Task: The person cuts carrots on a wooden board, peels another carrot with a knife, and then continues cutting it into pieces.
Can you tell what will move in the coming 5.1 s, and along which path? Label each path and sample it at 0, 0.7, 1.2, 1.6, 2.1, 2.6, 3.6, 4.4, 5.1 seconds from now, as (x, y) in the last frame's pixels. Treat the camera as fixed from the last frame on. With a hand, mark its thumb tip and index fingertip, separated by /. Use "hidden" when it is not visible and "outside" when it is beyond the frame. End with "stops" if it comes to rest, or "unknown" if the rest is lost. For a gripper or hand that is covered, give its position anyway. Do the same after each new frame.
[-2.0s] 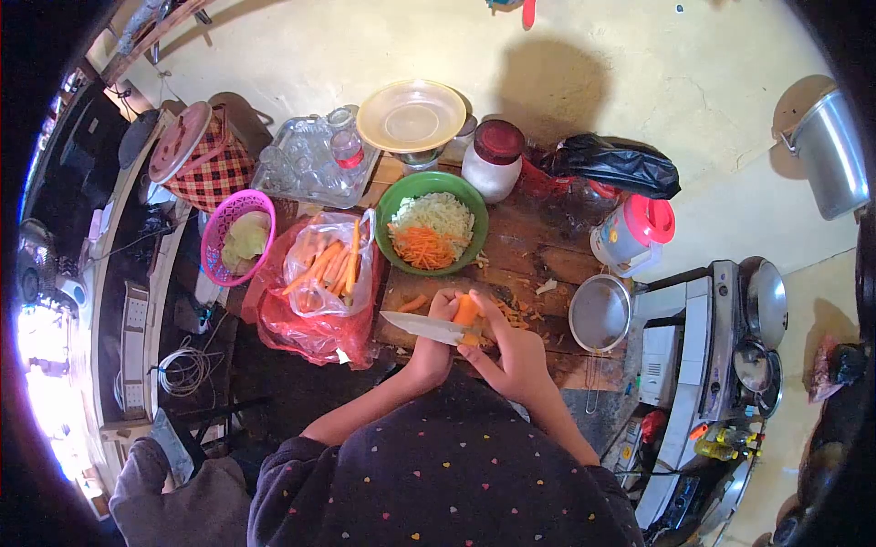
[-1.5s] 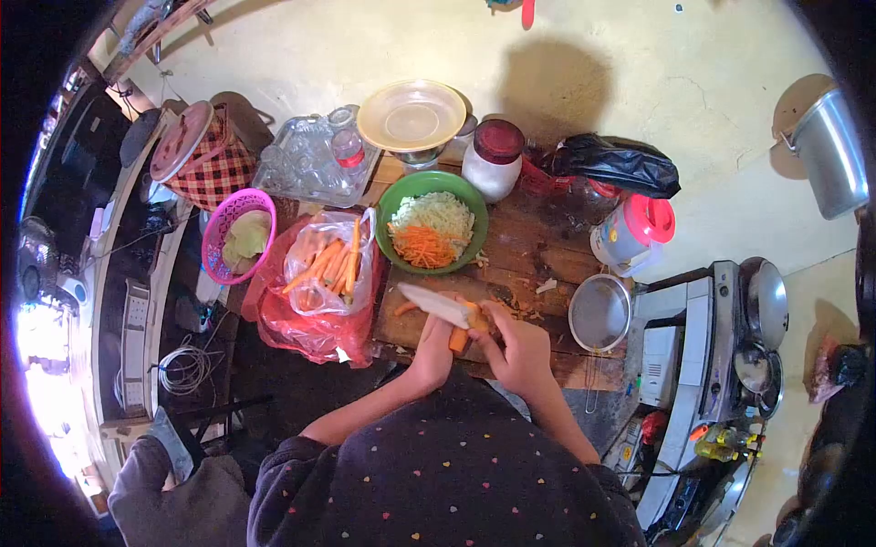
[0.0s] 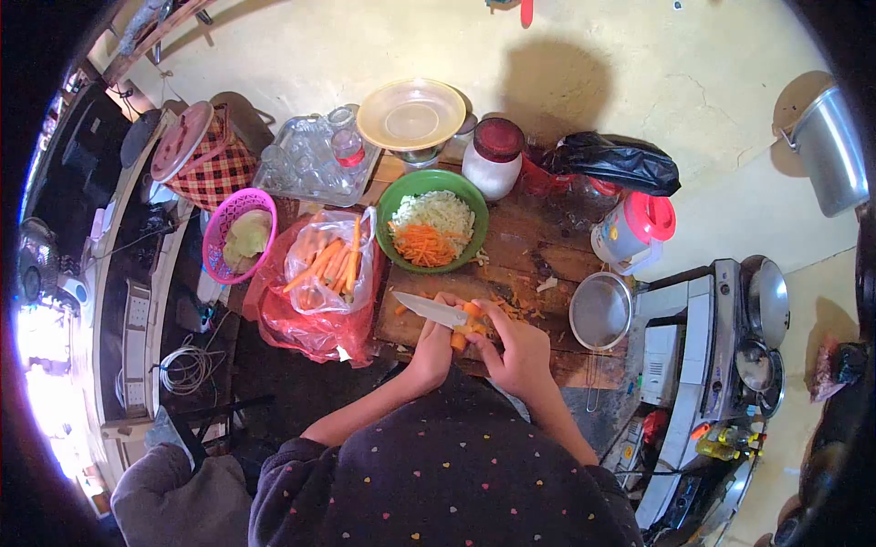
kitchen knife: (439, 312) (446, 297) (466, 288) (439, 312) (434, 327) (426, 328) (443, 314) (452, 295) (430, 332)
right hand: (473, 340)/(484, 301) (477, 326)/(487, 301) (491, 325)/(506, 290) (468, 338)/(484, 289) (463, 346)/(486, 289) (456, 349)/(484, 290) (473, 342)/(492, 298) (477, 326)/(490, 299) (460, 355)/(483, 301)

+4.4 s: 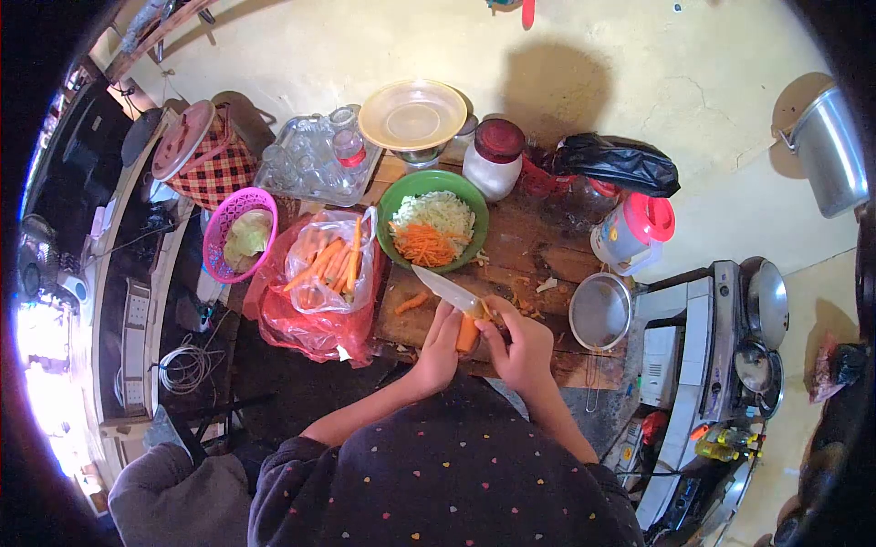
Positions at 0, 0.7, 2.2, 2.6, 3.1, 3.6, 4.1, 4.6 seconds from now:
kitchen knife: (453, 294) (431, 331) (434, 320) (438, 327) (463, 286) (460, 290) (444, 310) (439, 317)
thick carrot piece: (468, 331) (461, 316) (470, 312) (470, 312) (472, 324) (477, 327) (477, 305) (474, 309)
left hand: (456, 311)/(472, 295) (446, 307)/(458, 312) (450, 305)/(474, 305) (454, 302)/(475, 297) (462, 305)/(485, 316) (463, 312)/(481, 298) (463, 301)/(482, 293) (458, 302)/(477, 298)
right hand: (478, 325)/(490, 298) (461, 353)/(484, 300) (468, 344)/(491, 295) (471, 347)/(492, 296) (485, 323)/(504, 288) (485, 323)/(504, 291) (478, 337)/(499, 290) (472, 342)/(494, 288)

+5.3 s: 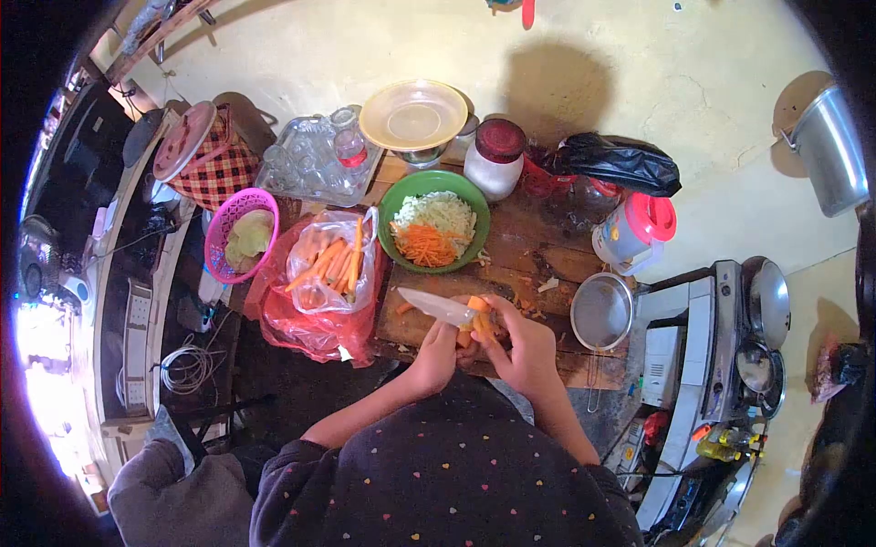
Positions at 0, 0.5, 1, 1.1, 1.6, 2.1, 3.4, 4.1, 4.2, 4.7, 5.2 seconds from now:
kitchen knife: (445, 309) (426, 321) (445, 293) (443, 300) (436, 305) (452, 286) (468, 285) (452, 311) (447, 310) (442, 314) (442, 307)
right hand: (474, 339)/(497, 289) (461, 345)/(484, 290) (473, 327)/(489, 284) (474, 332)/(489, 290) (467, 333)/(486, 289) (481, 321)/(493, 297) (496, 318)/(504, 293) (480, 339)/(494, 292) (476, 339)/(493, 288) stops

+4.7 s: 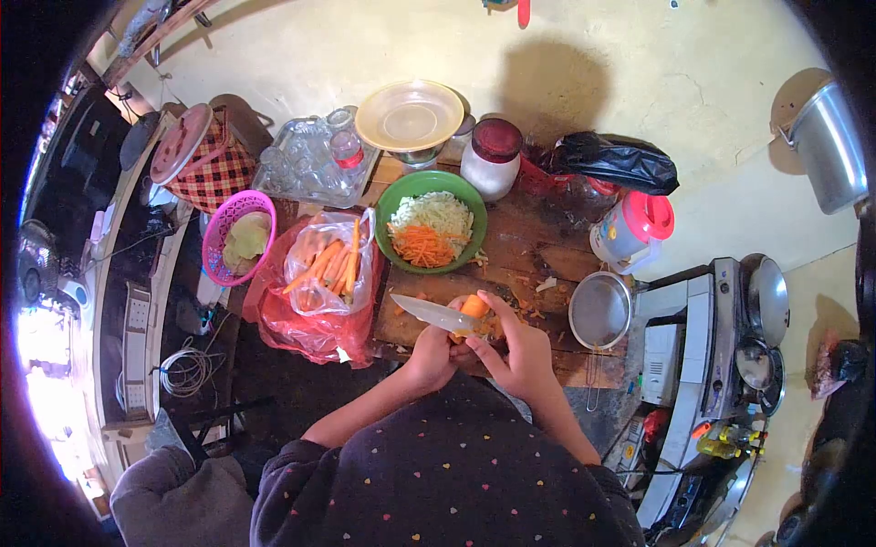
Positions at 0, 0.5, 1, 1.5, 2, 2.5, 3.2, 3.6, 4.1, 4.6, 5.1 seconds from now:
kitchen knife: (439, 316) (439, 308) (460, 288) (487, 267) (494, 261) (495, 261) (420, 327) (434, 309) (421, 320) (394, 320) (353, 327)
thick carrot piece: (469, 313) (467, 317) (470, 329) (457, 302) (475, 305) (476, 317) (452, 313) (454, 333) (450, 325) (429, 331) (387, 345)
left hand: (455, 308)/(477, 304) (449, 307)/(474, 302) (460, 308)/(481, 325) (446, 297)/(453, 280) (458, 310)/(471, 291) (462, 311)/(481, 308) (436, 306)/(455, 299) (438, 318)/(458, 309) (429, 323)/(446, 311) (406, 328)/(422, 312) (364, 341)/(377, 314)
right hand: (471, 342)/(489, 292) (470, 337)/(485, 291) (484, 320)/(497, 295) (483, 311)/(480, 302) (490, 305)/(478, 299) (485, 313)/(489, 289) (454, 350)/(475, 292) (463, 347)/(484, 297) (456, 350)/(471, 304) (430, 344)/(436, 303) (391, 344)/(390, 312)

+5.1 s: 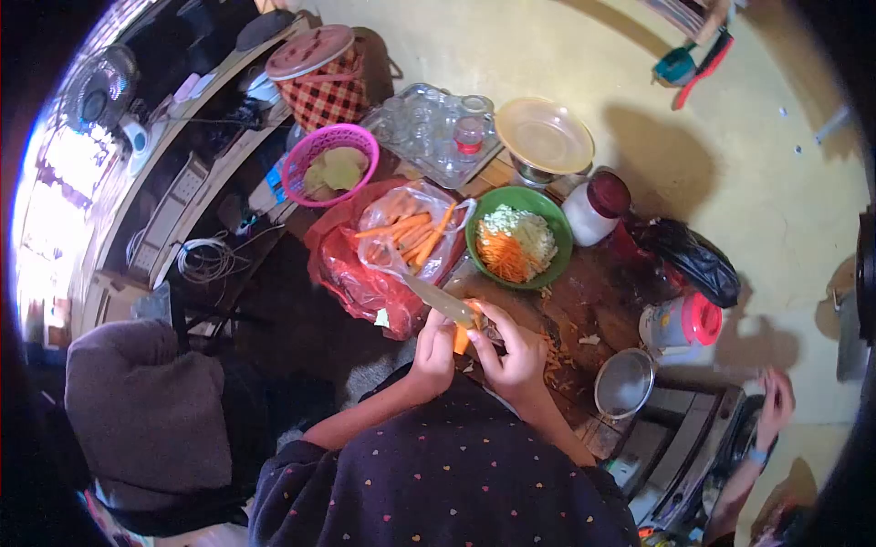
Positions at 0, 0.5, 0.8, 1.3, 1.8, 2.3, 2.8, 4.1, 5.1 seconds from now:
kitchen knife: (443, 302) (357, 303) (330, 307) (380, 262) (416, 259) (389, 302) (454, 299) (540, 302) (556, 313)
thick carrot piece: (464, 332) (390, 333) (360, 334) (346, 314) (351, 301) (420, 297) (485, 302) (548, 328) (545, 329)
left hand: (446, 319)/(467, 301) (369, 326)/(379, 303) (340, 328)/(348, 308) (330, 310)/(348, 296) (335, 291)/(350, 279) (405, 291)/(417, 277) (470, 294)/(486, 290) (539, 316)/(557, 310) (543, 314)/(554, 312)
right hand: (473, 333)/(485, 304) (393, 325)/(391, 303) (360, 325)/(360, 305) (386, 282)/(384, 270) (425, 276)/(423, 250) (422, 322)/(433, 269) (482, 328)/(504, 286) (552, 338)/(575, 316) (562, 351)/(578, 328)

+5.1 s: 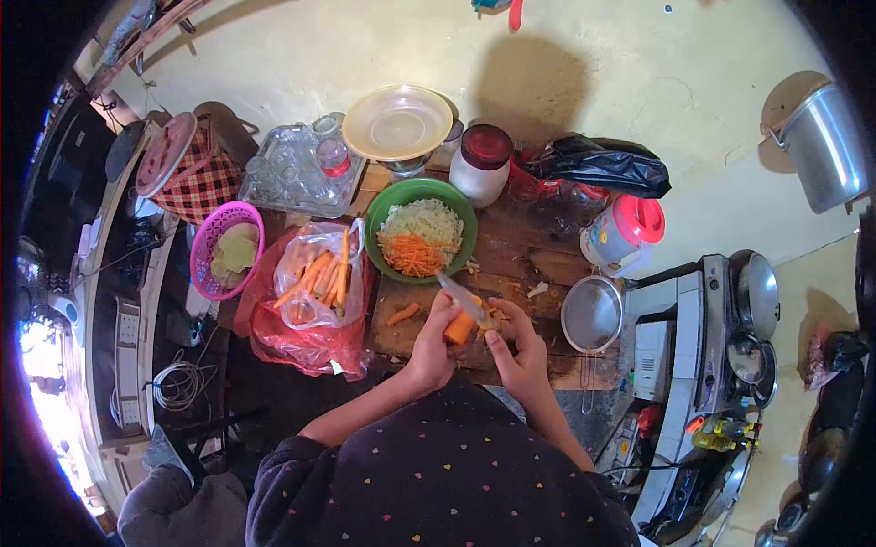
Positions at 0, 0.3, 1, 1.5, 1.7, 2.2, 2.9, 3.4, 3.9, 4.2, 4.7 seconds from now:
kitchen knife: (465, 301) (439, 333) (430, 342) (456, 307) (458, 305) (445, 332) (459, 304) (441, 331) (439, 321) (446, 306) (438, 323)
thick carrot piece: (463, 321) (466, 322) (463, 330) (464, 342) (470, 343) (469, 334) (466, 344) (463, 324) (458, 343) stops
left hand: (453, 308)/(464, 300) (449, 310)/(466, 304) (446, 315)/(460, 312) (455, 325)/(470, 315) (453, 317)/(474, 306) (443, 313)/(467, 315) (456, 320)/(474, 317) (452, 314)/(465, 308) (452, 327)/(464, 321) (446, 317)/(466, 311) (456, 329)/(465, 322)
right hand: (489, 335)/(497, 303) (473, 357)/(490, 303) (467, 363)/(486, 318) (482, 343)/(491, 319) (487, 339)/(497, 316) (479, 355)/(493, 310) (484, 340)/(498, 314) (474, 356)/(491, 309) (472, 350)/(487, 311) stops

